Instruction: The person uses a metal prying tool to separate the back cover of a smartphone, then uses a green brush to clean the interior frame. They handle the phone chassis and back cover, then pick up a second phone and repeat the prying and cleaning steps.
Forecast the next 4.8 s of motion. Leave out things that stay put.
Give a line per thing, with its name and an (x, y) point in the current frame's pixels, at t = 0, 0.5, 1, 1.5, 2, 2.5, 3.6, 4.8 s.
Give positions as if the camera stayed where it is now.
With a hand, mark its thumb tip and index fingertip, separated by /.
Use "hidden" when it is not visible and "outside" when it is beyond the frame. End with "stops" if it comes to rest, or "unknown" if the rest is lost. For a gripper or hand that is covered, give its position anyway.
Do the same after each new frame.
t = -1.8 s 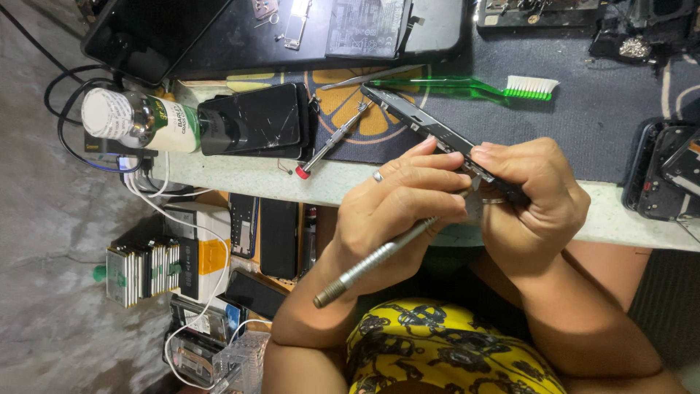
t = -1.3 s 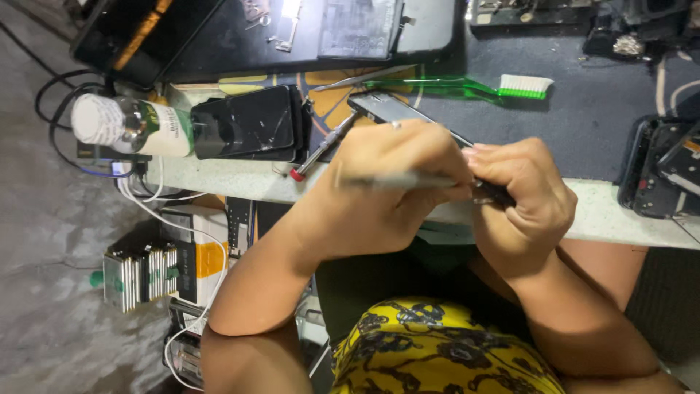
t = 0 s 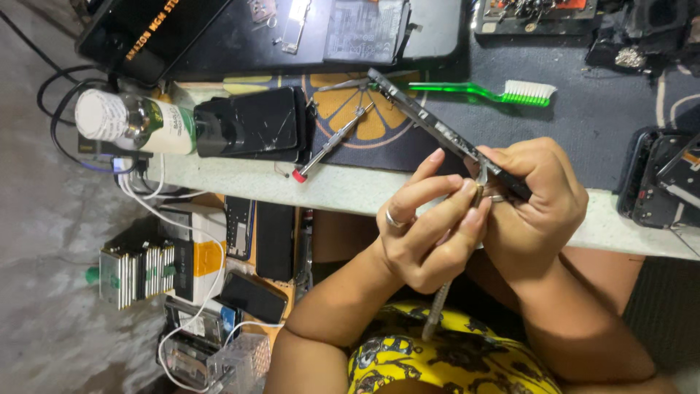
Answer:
smartphone chassis frame: (448, 136) (447, 136) (446, 135) (448, 136) (443, 143) (436, 145) (448, 136) (442, 140)
metal prying knife: (455, 254) (457, 254) (458, 255) (373, 279) (407, 273) (402, 271) (425, 247) (444, 273)
left hand: (486, 204)/(476, 212) (484, 205)/(474, 218) (480, 207)/(473, 215) (404, 290)/(404, 229) (459, 249)/(442, 235) (449, 228)/(443, 222) (467, 212)/(448, 214) (472, 223)/(450, 224)
right hand: (482, 173)/(491, 161) (469, 169)/(486, 165) (467, 166)/(488, 171) (465, 166)/(487, 171) (472, 172)/(481, 165) (463, 177)/(474, 166) (481, 164)/(491, 166) (466, 169)/(482, 176)

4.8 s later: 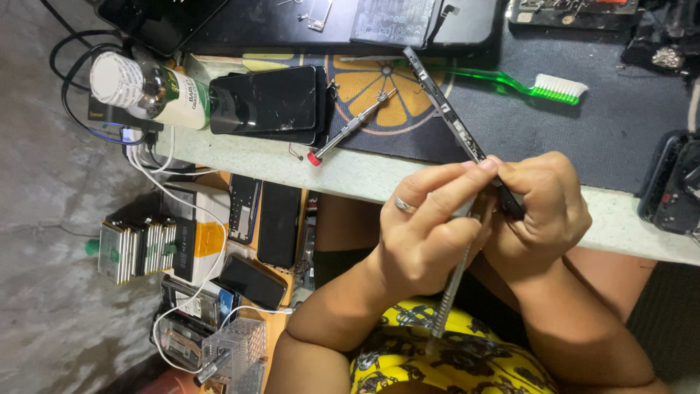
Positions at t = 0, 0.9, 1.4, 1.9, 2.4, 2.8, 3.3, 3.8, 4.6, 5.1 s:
smartphone chassis frame: (462, 132) (461, 136) (483, 135) (498, 131) stops
metal prying knife: (458, 268) (456, 246) (351, 222) (355, 141) (401, 66) (402, 35) (418, 7) (409, 18) (426, 41) (439, 38)
small thin flex cable: hidden hidden hidden hidden (514, 47) (538, 17) (523, 32) (511, 47) (516, 69) (528, 72)
left hand: (490, 219)/(468, 218) (477, 192)/(455, 219) (401, 173)/(355, 181) (382, 120)/(368, 124) (475, 40)/(438, 45) (472, 12)/(435, 22) (489, 30)/(487, 55) (492, 35)/(487, 46) (500, 62)/(493, 71) (504, 62)/(516, 72)
right hand: (483, 164)/(500, 172) (475, 172)/(495, 176) (505, 154)/(542, 141) (481, 122)/(510, 83) (523, 67)/(532, 49) (553, 39)/(561, 27) (558, 50)/(542, 15) (512, 60)/(546, 18) (536, 82)/(536, 67) (551, 84)/(549, 71)

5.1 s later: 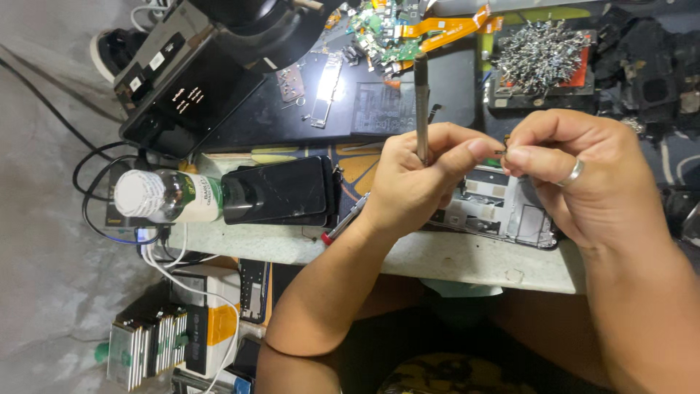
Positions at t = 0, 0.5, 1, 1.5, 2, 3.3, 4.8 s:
small thin flex cable: (501, 151) (499, 152) (494, 148) (488, 142) (497, 146) (488, 153) (486, 153)
left hand: (479, 148)/(490, 153) (486, 157)/(485, 156) (476, 147)/(477, 151) (476, 145)/(475, 145) (478, 152)/(484, 145) (476, 161)/(474, 160) (477, 156)/(474, 156)
right hand: (521, 158)/(518, 148) (512, 162)/(516, 151) (515, 151)/(509, 146) (501, 150)/(505, 136) (504, 156)/(510, 146) (490, 167)/(499, 156) (487, 167)/(498, 156)

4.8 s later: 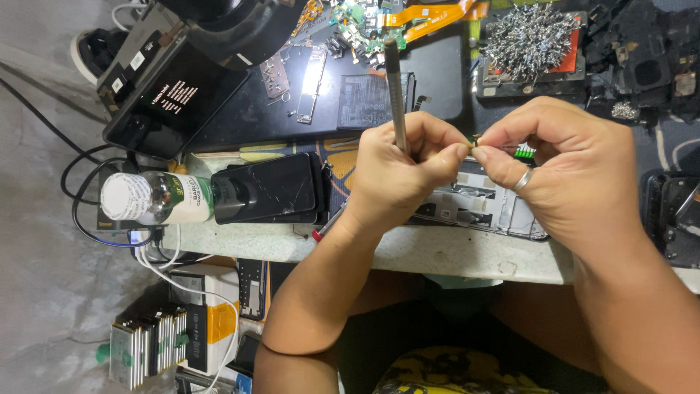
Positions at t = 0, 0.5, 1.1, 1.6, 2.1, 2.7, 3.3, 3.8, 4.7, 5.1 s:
metal prying knife: (398, 120) (392, 114) (399, 123) (401, 123) (404, 124) (407, 125) (401, 114) (445, 182) (410, 127) (411, 125)
small thin flex cable: (474, 142) (471, 140) (477, 138) (475, 141) (478, 140) (476, 143) (483, 141) (488, 140) (477, 141) (474, 141)
right hand: (475, 157)/(485, 145) (474, 153)/(489, 142) (480, 148)/(491, 138) (478, 156)/(488, 144) (480, 158)/(487, 143) (476, 159)/(489, 144) (501, 142)/(500, 138) (506, 135)/(503, 139) (483, 151)/(489, 142) (479, 154)/(486, 145)

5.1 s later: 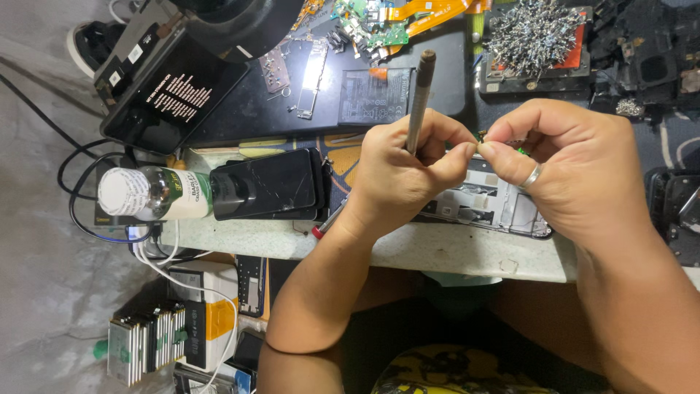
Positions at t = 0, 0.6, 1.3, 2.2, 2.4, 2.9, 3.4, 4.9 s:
metal prying knife: (416, 123) (410, 118) (408, 114) (401, 110) (416, 113) (400, 113) stops
small thin flex cable: (480, 140) (480, 140) (477, 140) (477, 131) (474, 132) (479, 124) (481, 131) (485, 130)
left hand: (470, 150)/(467, 146) (469, 151)/(467, 150) (468, 149)/(463, 148) (462, 130)/(459, 129) (468, 139)/(463, 140) (461, 135)/(460, 126) (460, 138)/(455, 136) (455, 133)/(457, 129)
right hand: (485, 153)/(492, 144) (483, 154)/(490, 145) (484, 154)/(488, 143) (485, 151)/(482, 139) (485, 143)/(486, 128) (506, 123)/(500, 117) (499, 135)/(497, 124) (516, 127)/(513, 126)

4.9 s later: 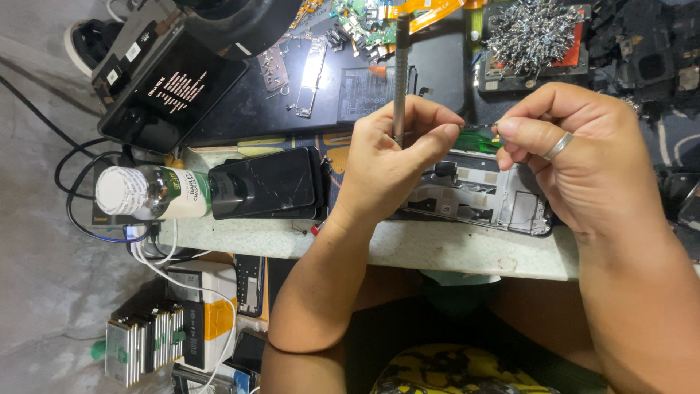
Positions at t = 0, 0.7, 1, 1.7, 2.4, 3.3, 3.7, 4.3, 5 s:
metal prying knife: (399, 107) (399, 107) (402, 107) (399, 108) (375, 104) (374, 102) (385, 114) (406, 113) (414, 111)
small thin flex cable: (481, 127) (481, 130) (481, 131) (482, 132) (471, 123) (453, 133) (471, 128) (475, 132) (472, 145)
left hand: (451, 130)/(453, 126) (452, 134)/(452, 132) (454, 138)/(454, 135) (455, 138)/(453, 139) (443, 123)/(445, 112) (436, 130)/(447, 124) (447, 135)/(450, 126) (459, 137)/(459, 132) (465, 150)/(460, 150)
right hand: (512, 123)/(509, 122) (507, 128)/(509, 126) (508, 129)/(510, 127) (508, 130)/(510, 131) (498, 139)/(510, 133) (464, 153)/(471, 155) (486, 133)/(504, 121) (487, 140)/(491, 131) (479, 152)/(485, 146)

